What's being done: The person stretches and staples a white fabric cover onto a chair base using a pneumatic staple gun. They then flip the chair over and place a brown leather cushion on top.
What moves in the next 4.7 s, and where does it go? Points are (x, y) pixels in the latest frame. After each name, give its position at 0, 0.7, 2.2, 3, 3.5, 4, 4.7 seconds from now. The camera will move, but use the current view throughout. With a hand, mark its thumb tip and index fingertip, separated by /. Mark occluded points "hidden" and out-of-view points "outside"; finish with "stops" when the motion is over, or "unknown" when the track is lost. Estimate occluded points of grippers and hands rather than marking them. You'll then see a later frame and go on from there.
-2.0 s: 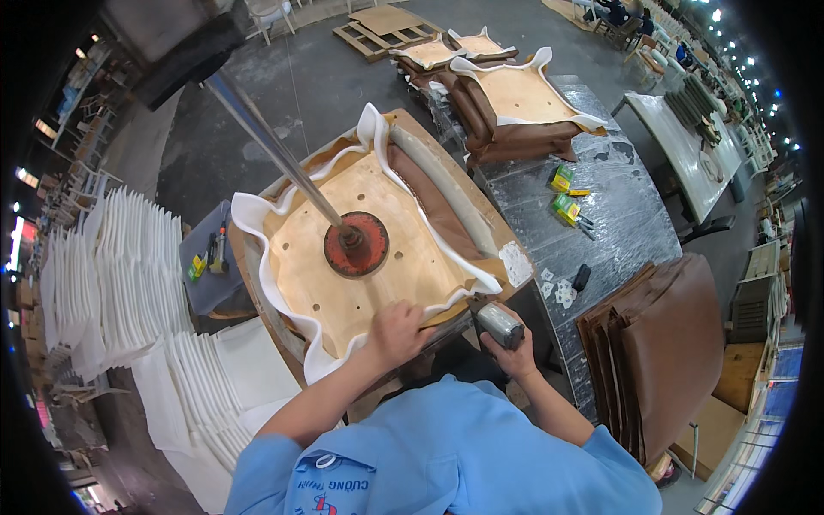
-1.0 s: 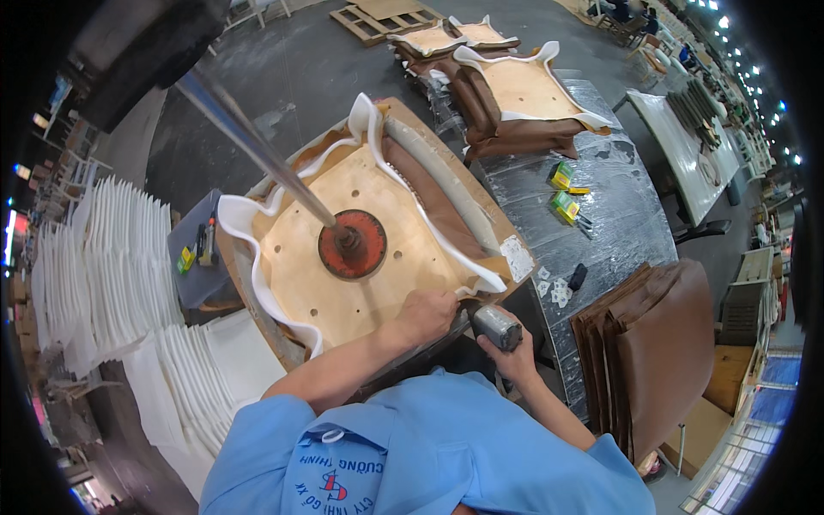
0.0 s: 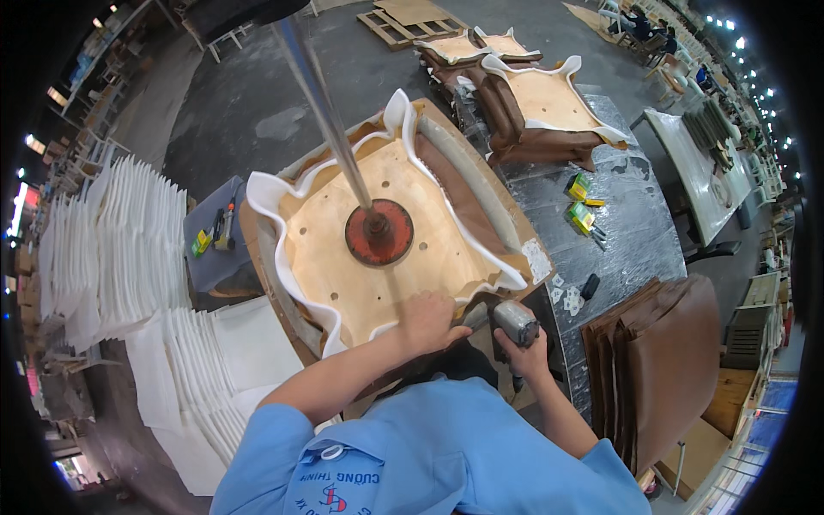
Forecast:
pneumatic staple gun: (512, 322) (518, 311) (494, 284) (506, 272) (509, 280) (462, 293) (483, 293)
left hand: (464, 323)/(443, 313) (476, 296)/(465, 296) (471, 293)/(468, 295) (430, 318)/(422, 318) (429, 307)/(424, 310) (436, 302)/(431, 306) (440, 295)/(433, 292)
right hand: (495, 332)/(508, 306) (503, 327)/(511, 301) (481, 298)/(490, 292) (491, 289)/(495, 272) (493, 297)/(499, 283) (449, 310)/(459, 310) (467, 306)/(474, 299)

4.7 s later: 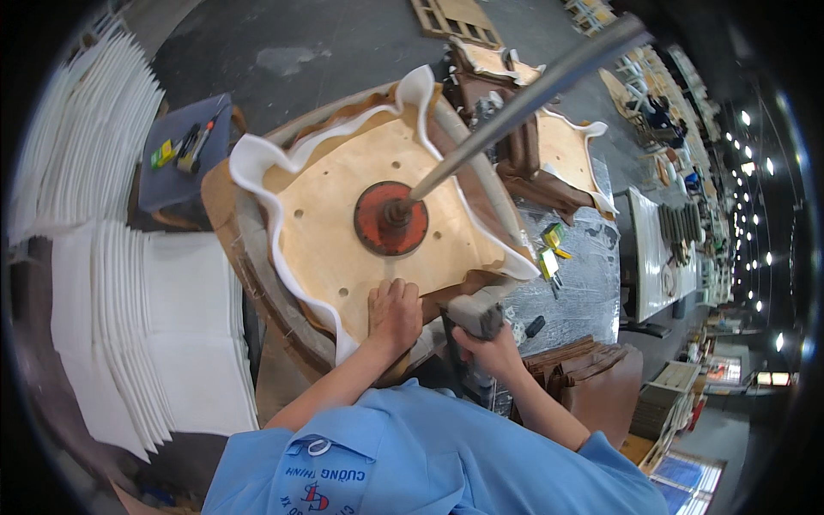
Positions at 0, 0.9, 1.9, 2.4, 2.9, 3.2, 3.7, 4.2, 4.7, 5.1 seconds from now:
pneumatic staple gun: (472, 318) (500, 284) (500, 279) (490, 281) (500, 280) (489, 281) (487, 277) (484, 281) stops
left hand: (422, 303)/(416, 298) (465, 283)/(459, 277) (460, 288)/(452, 278) (461, 282)/(455, 277) (455, 285)/(446, 279) (456, 282)/(450, 279) (453, 286)/(448, 279) (453, 284)/(448, 280) stops
right hand: (455, 327)/(460, 320) (484, 297)/(489, 295) (485, 290)/(488, 282) (476, 296)/(480, 286) (486, 294)/(489, 285) (477, 298)/(480, 291) (474, 292)/(477, 284) (469, 298)/(472, 288) (471, 300)/(473, 289) (465, 297)/(468, 281)

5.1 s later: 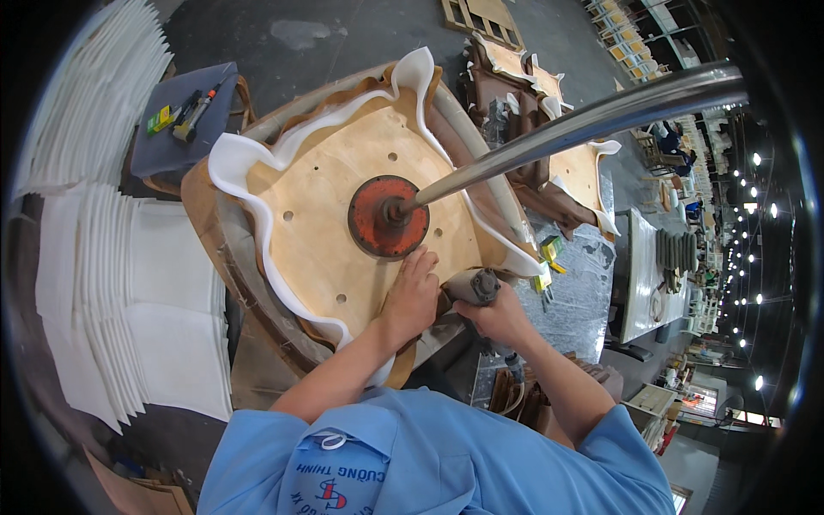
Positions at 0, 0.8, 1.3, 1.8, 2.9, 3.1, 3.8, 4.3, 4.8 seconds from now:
pneumatic staple gun: (471, 288) (470, 291) (462, 299) (461, 300) (485, 389) (473, 384) (528, 332) (518, 310) (543, 302)
strip of staples: hidden hidden hidden hidden hidden hidden (544, 299) (544, 299) (570, 293)
left hand: (437, 289)/(433, 282) (427, 292)/(427, 285) (426, 291)/(429, 283) (387, 322)/(393, 313) (471, 433)/(485, 406) (472, 398)/(480, 393) (532, 353)/(523, 340) (529, 327)/(516, 315) (553, 324)/(545, 300)
right hand: (455, 306)/(459, 289) (454, 310)/(455, 299) (447, 319)/(451, 303) (447, 319)/(452, 309) (531, 349)/(484, 353) (516, 338)/(469, 347) (531, 311)/(531, 310) (528, 311)/(532, 312) (567, 314)/(571, 306)

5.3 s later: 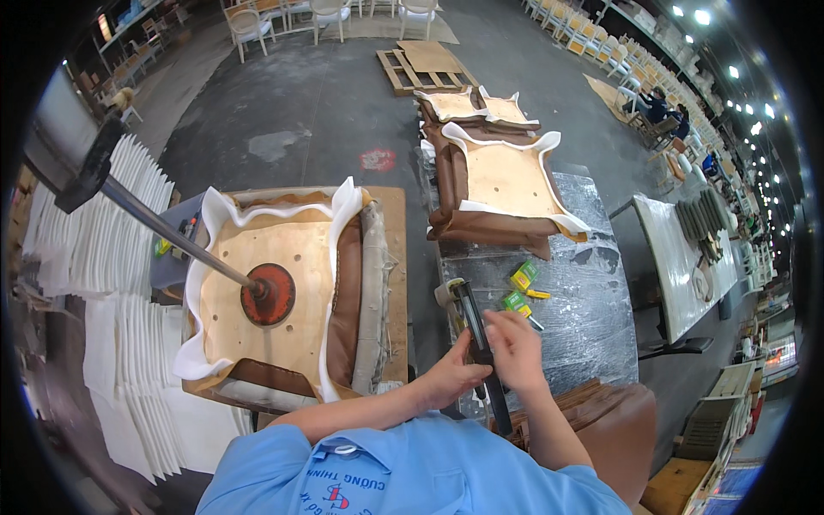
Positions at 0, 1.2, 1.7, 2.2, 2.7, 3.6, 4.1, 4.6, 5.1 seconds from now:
pneumatic staple gun: (475, 335) (419, 297) (337, 358) (318, 399) (328, 402) (417, 438) (392, 446) (367, 405) (374, 399)
plywood chair seat with white padding and brown leather: (273, 296) (273, 296) (273, 296) (273, 296) (273, 296) (259, 310) (282, 295) stops
left hand: (489, 369)/(487, 326) (427, 352)/(424, 325) (332, 417)/(335, 378) (313, 457)/(307, 430) (311, 442)/(317, 406) (274, 402)/(281, 399) (269, 367)/(268, 346) (309, 387)/(314, 376) (327, 380)/(322, 369)
right hand: (490, 327)/(489, 314) (442, 277)/(419, 281) (360, 332)/(348, 339) (342, 387)/(328, 374) (349, 407)/(349, 376) (393, 445)/(421, 425) (372, 451)/(391, 430) (350, 415)/(365, 395) (358, 407)/(374, 381)

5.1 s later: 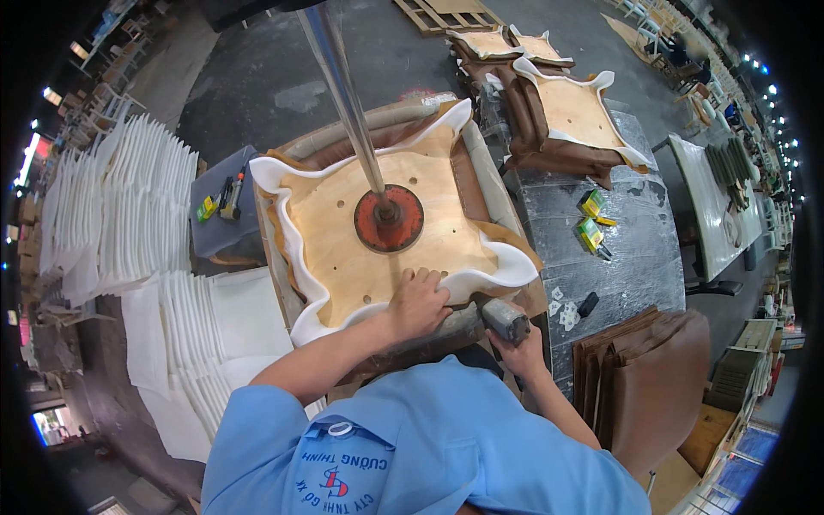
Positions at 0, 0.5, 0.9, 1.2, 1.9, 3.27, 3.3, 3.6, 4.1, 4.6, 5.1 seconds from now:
pneumatic staple gun: (502, 321) (497, 319) (502, 320) (503, 321) (493, 304) (487, 303) (487, 304) (486, 300) (491, 299) (506, 301) (509, 318)
left hand: (446, 311)/(439, 299) (446, 311)/(444, 307) (450, 318)/(438, 301) (449, 311)/(443, 303) (453, 299)/(450, 291) (455, 303)/(452, 300) (455, 302)/(452, 299) (455, 300)/(451, 296) (448, 284)/(445, 278) (445, 338)/(444, 331) (452, 294)/(445, 292)
right hand: (487, 332)/(500, 303) (484, 330)/(498, 303) (487, 332)/(500, 304) (487, 335)/(500, 305) (477, 317)/(483, 310) (468, 317)/(479, 308) (468, 318)/(479, 308) (465, 316)/(477, 306) (474, 317)/(483, 290) (488, 309)/(495, 307) (492, 319)/(497, 319)

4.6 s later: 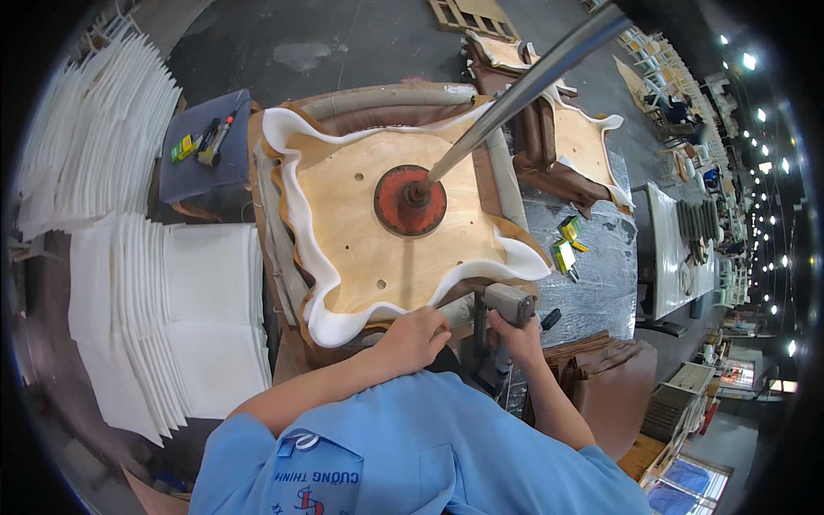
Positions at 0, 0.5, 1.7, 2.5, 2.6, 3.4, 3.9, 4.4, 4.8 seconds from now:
pneumatic staple gun: (505, 308) (505, 324) (507, 337) (498, 424) (497, 421) (537, 280) stops
plywood chair seat with white padding and brown leather: (402, 212) (402, 212) (404, 205) (395, 197) (397, 197) (359, 207) (340, 226) (362, 229) (379, 218)
yellow-handled screwdriver: (579, 246) (579, 246) (579, 246) (579, 246) (579, 246) (579, 246) (579, 246) (580, 250) (573, 279)
left hand: (446, 335)/(444, 328) (448, 292)/(442, 288) (455, 238)/(454, 230) (434, 232)/(427, 222) (433, 233)/(426, 225) (387, 258)/(386, 254) (374, 270)/(372, 270) (390, 271)/(387, 268) (404, 261)/(401, 257)
right hand: (488, 313)/(492, 311) (489, 323)/(491, 323) (517, 326)/(496, 315) (498, 410)/(495, 413) (494, 409)/(494, 410) (530, 274)/(529, 273) (579, 259)/(581, 250) (576, 255)/(579, 248) (561, 285)/(565, 282)

